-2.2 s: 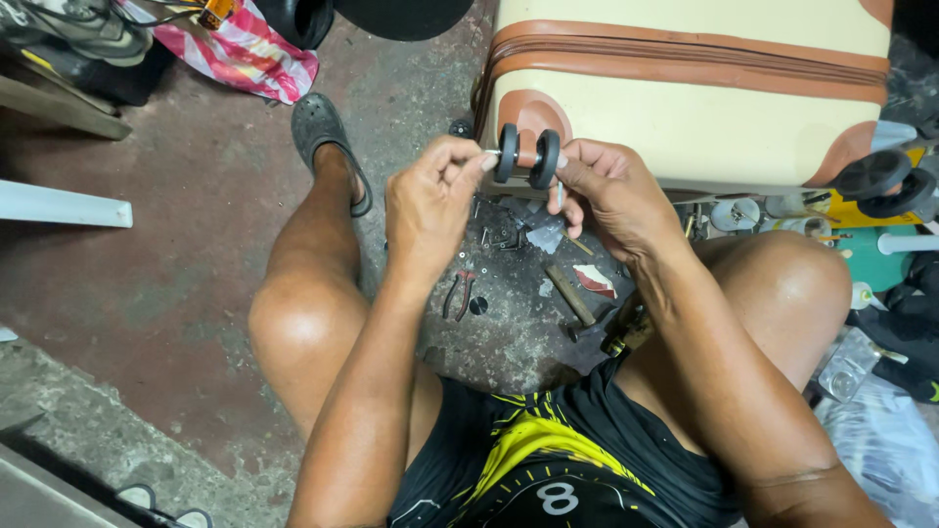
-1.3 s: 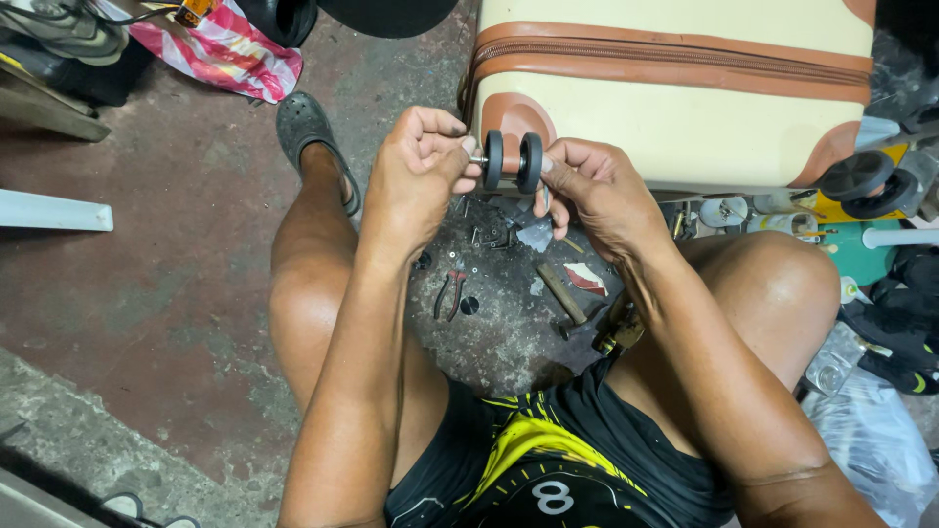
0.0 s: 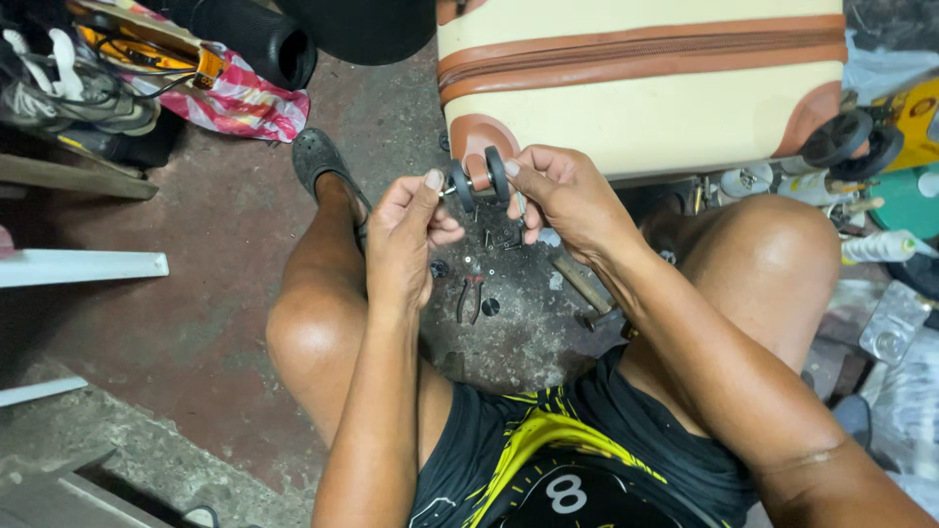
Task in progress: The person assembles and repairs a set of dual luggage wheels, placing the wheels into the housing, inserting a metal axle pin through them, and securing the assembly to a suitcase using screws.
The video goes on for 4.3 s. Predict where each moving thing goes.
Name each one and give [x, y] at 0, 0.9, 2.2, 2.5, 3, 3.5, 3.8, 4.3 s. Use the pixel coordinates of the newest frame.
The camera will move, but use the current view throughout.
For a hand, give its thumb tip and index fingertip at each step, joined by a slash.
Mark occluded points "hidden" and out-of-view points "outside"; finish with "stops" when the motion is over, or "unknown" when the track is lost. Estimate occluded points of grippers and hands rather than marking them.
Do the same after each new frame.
silver hex key: [442, 194] [454, 189] [429, 235] [442, 181] [443, 187] [400, 233] [374, 261] [330, 309]
left hand: [428, 176]/[442, 189] [459, 192]/[458, 186] [441, 200]/[444, 186] [443, 195]/[438, 178] [434, 189]/[435, 183] [440, 178]/[452, 181] [446, 197]/[448, 180] [339, 294]/[322, 291]

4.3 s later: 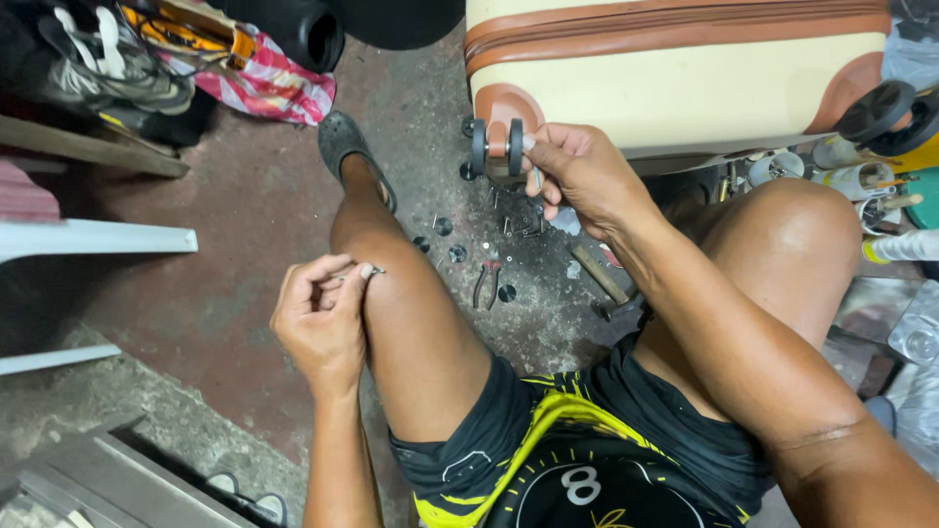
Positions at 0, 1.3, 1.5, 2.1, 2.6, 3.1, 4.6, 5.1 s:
silver hex key: [352, 274] [460, 171] [459, 166] [459, 144] [459, 146] [456, 150] hidden [434, 157]
left hand: [361, 261]/[345, 257] [445, 147]/[458, 150] [444, 147]/[455, 146] [455, 153]/[459, 149] [452, 153]/[455, 147] [456, 157]/[453, 163] [453, 154]/[446, 166] [435, 156]/[423, 149]
right hand: [526, 142]/[527, 168] [526, 135]/[528, 150] [522, 136]/[524, 154] [520, 129]/[519, 150] [517, 135]/[517, 153] [523, 138]/[523, 155] [512, 142]/[517, 160] [514, 144]/[509, 159]

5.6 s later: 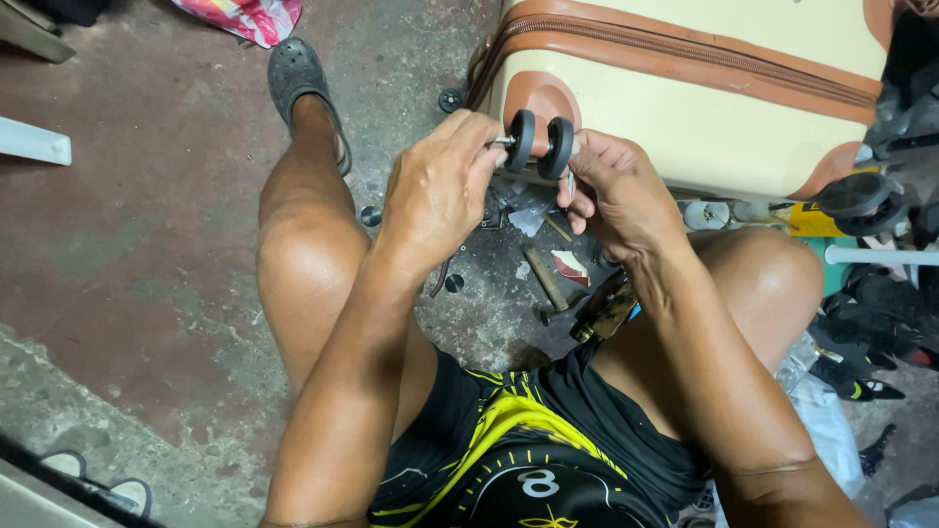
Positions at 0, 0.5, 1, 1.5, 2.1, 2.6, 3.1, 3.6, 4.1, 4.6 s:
black dual luggage wheel assembly: [538, 145] [536, 133] [538, 140] [537, 135] [547, 123] [547, 123] [547, 123] [525, 136] [520, 137] [515, 134]
silver hex key: [499, 141] [502, 109] [496, 129] [492, 161] [509, 206] [508, 224] [470, 121] [493, 134] stops
silver hex key: [571, 182] [560, 186] [568, 144] [568, 183] [540, 253] [572, 218] [603, 184] [577, 180] [570, 180] [564, 177]
left hand: [497, 151]/[498, 137] [495, 119]/[493, 124] [500, 141]/[498, 125] [501, 139]/[505, 126] [506, 184]/[504, 179] [507, 213]/[512, 206] [464, 126]/[477, 121] [480, 137]/[489, 126] [480, 141]/[488, 144] [483, 132]/[491, 139]
right hand: [569, 146]/[560, 165] [558, 146]/[551, 174] [572, 150]/[559, 155] [569, 149]/[561, 146] [541, 228]/[532, 200] [529, 235]/[520, 227] [598, 150]/[591, 145] [575, 147]/[573, 141] [572, 145]/[570, 140] [565, 145]/[564, 141]

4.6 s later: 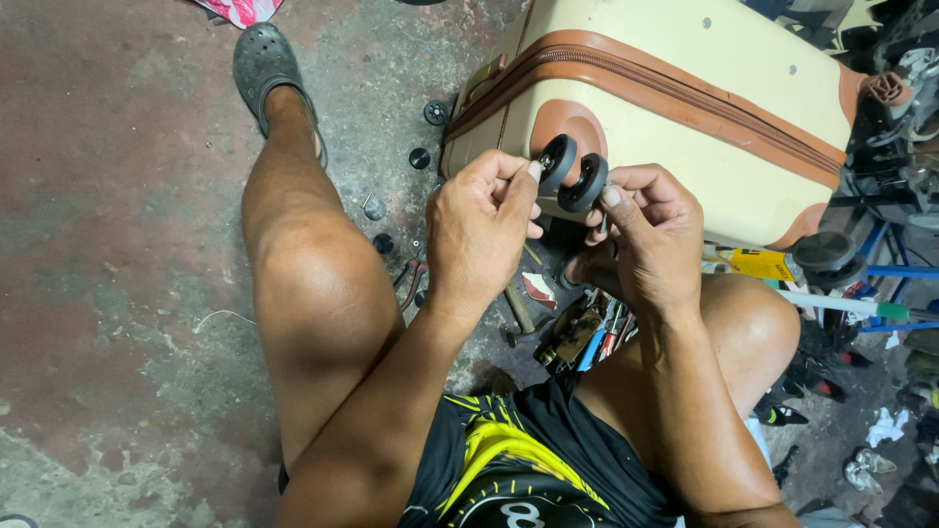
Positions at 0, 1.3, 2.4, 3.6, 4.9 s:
black dual luggage wheel assembly: [571, 175] [576, 174] [606, 168] [615, 173] [605, 178]
silver hex key: [603, 220] [606, 224] [618, 179] [617, 190] [609, 194]
left hand: [536, 167]/[537, 173] [540, 165]/[538, 181] [554, 163]/[546, 173] [555, 161]/[546, 167] [549, 172]/[538, 186]
right hand: [610, 189]/[606, 184] [600, 207]/[602, 187] [622, 191]/[625, 182] [619, 198]/[624, 195] [613, 191]/[615, 189]

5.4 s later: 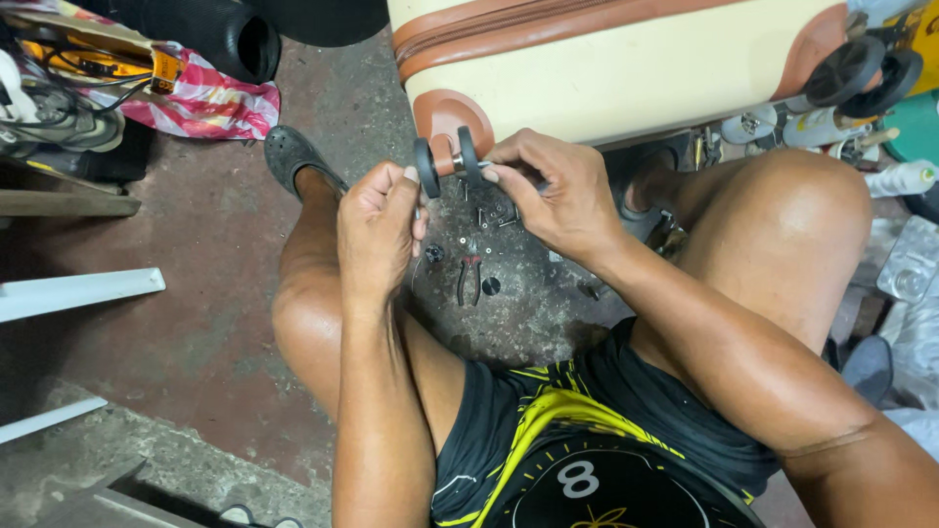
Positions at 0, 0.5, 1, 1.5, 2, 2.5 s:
left hand: [411, 171]/[419, 203] [410, 162]/[419, 193] [405, 157]/[418, 184] [406, 160]/[424, 181] [407, 157]/[419, 184] [414, 161]/[429, 184]
right hand: [491, 166]/[492, 159] [491, 162]/[497, 158] [498, 169]/[505, 159] [503, 170]/[510, 165] [493, 172]/[502, 156] [487, 159]/[492, 159]

